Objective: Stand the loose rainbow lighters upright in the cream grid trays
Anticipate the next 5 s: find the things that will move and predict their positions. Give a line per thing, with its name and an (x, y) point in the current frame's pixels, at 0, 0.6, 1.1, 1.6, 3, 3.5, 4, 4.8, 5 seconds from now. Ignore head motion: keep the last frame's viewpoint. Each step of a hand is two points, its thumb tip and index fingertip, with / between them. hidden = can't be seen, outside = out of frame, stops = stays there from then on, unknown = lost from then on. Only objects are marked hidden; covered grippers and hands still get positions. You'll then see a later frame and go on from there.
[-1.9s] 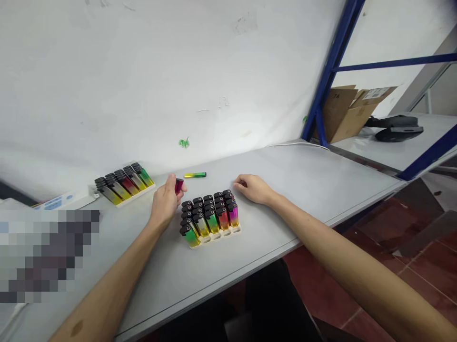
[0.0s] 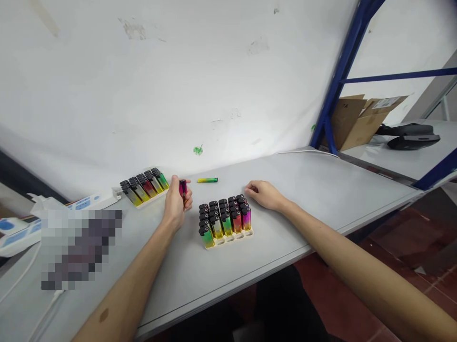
magenta and yellow lighter: (183, 189) (192, 186) (210, 213) (220, 232) stops
green and yellow lighter: (207, 180) (207, 180) (207, 180) (207, 180) (206, 187) (192, 185) (191, 194) stops
left hand: (179, 175)/(190, 183) (199, 187)/(198, 185) (215, 212)/(213, 204) (226, 235)/(225, 230) (208, 189)/(207, 184) (197, 186)/(199, 188) (193, 186)/(194, 194) (192, 186)/(194, 190) (188, 181)/(195, 190)

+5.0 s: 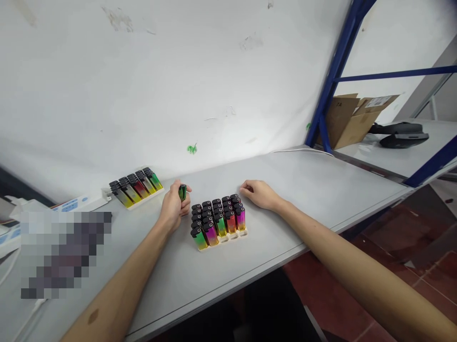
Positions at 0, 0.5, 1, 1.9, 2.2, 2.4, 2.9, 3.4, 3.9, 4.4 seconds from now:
green and yellow lighter: (183, 193) (187, 192) (173, 180) (227, 228) stops
left hand: (182, 181)/(188, 191) (184, 179)/(193, 189) (174, 169)/(176, 160) (225, 231)/(228, 223) (223, 230)/(226, 220) (222, 229)/(226, 220) (219, 228)/(222, 220) (219, 226)/(220, 219) (218, 228)/(218, 223) (221, 229)/(221, 223)

